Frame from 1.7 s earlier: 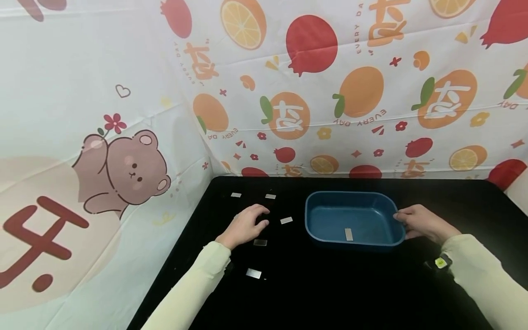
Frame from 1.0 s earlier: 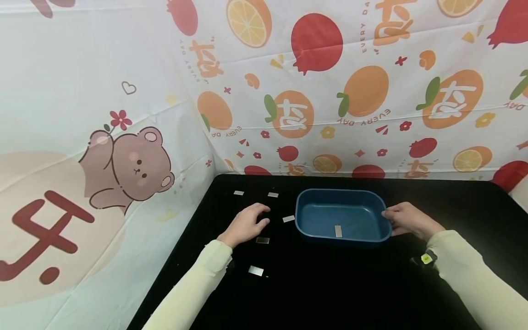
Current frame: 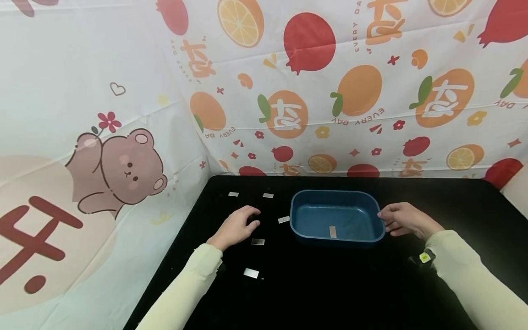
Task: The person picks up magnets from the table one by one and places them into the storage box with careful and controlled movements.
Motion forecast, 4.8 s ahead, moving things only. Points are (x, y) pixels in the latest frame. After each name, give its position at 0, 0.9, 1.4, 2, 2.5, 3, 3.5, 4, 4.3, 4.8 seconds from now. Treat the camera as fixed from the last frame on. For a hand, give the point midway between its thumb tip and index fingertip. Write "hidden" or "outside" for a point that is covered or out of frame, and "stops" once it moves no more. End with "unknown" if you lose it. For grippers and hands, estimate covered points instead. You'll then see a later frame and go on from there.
left hand: (246, 219) (249, 218) (253, 215) (258, 213) (269, 213) (270, 217) (268, 221) (267, 221) stops

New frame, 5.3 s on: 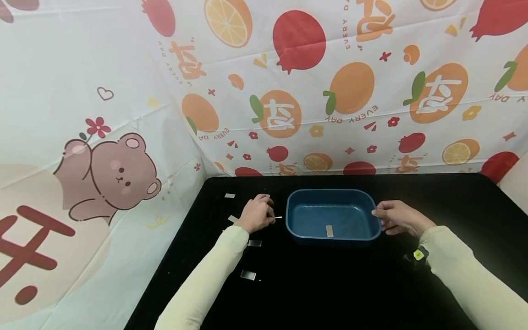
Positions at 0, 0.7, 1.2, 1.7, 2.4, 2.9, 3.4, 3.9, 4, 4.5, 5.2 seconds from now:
small rectangular silver magnet: (277, 217) (271, 210) (273, 206) (269, 201) (279, 201) (284, 200) (293, 199) (304, 197) (304, 197) (309, 196) (316, 199)
left hand: (260, 221) (254, 214) (255, 212) (253, 206) (262, 205) (267, 203) (276, 201) (286, 199) (287, 199) (292, 198) (300, 199)

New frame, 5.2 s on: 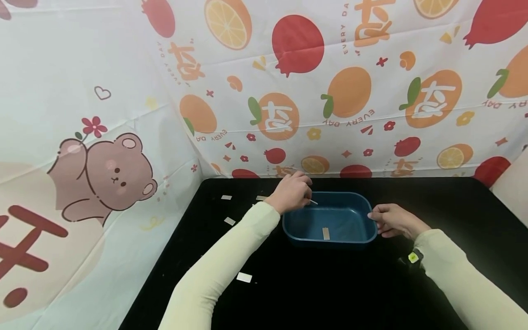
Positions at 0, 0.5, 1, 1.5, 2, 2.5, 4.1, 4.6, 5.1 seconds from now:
small rectangular silver magnet: (314, 202) (318, 202) (318, 208) (320, 209) (321, 211) (321, 211) hidden (319, 223) (318, 224)
small rectangular silver magnet: (326, 234) (326, 234) (326, 234) (326, 234) (326, 234) (326, 234) hidden (319, 224) (318, 225)
left hand: (297, 201) (302, 202) (304, 209) stops

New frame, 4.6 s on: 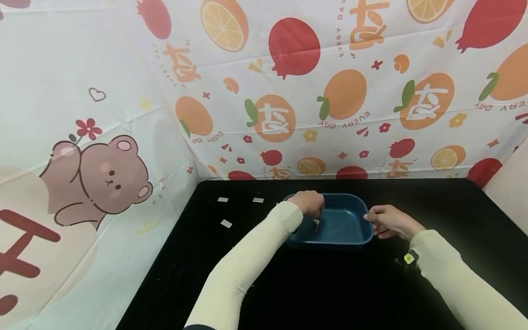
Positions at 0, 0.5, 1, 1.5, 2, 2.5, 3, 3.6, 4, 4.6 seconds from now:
left hand: (306, 215) (296, 213) (292, 204) (277, 190) (253, 188) (233, 195) (228, 194) (229, 199) (236, 198) (240, 197)

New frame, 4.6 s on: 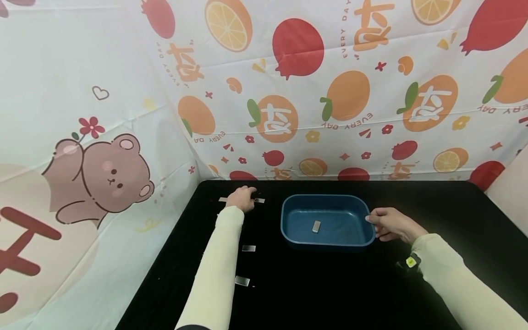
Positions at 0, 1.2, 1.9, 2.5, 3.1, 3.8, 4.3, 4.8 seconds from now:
small rectangular silver magnet: (260, 200) (259, 198) (258, 197) (260, 196) (266, 198) (289, 200) (301, 200) (314, 199)
left hand: (241, 197) (242, 201) (241, 200) (241, 200) (249, 201) (271, 202) (284, 200) (298, 199)

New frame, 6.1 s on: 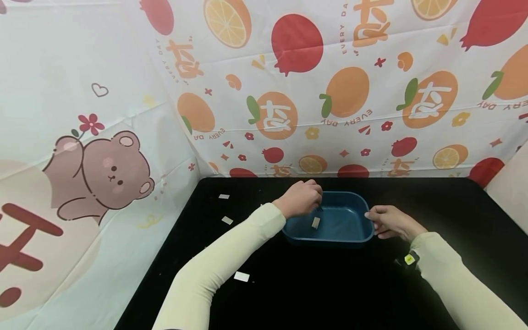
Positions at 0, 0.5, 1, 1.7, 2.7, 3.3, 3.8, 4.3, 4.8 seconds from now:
small rectangular silver magnet: (319, 207) (317, 214) (315, 221) stops
left hand: (306, 207) (308, 209) (305, 216) (302, 213) (295, 210) (285, 202) (264, 190) (223, 194) (216, 196)

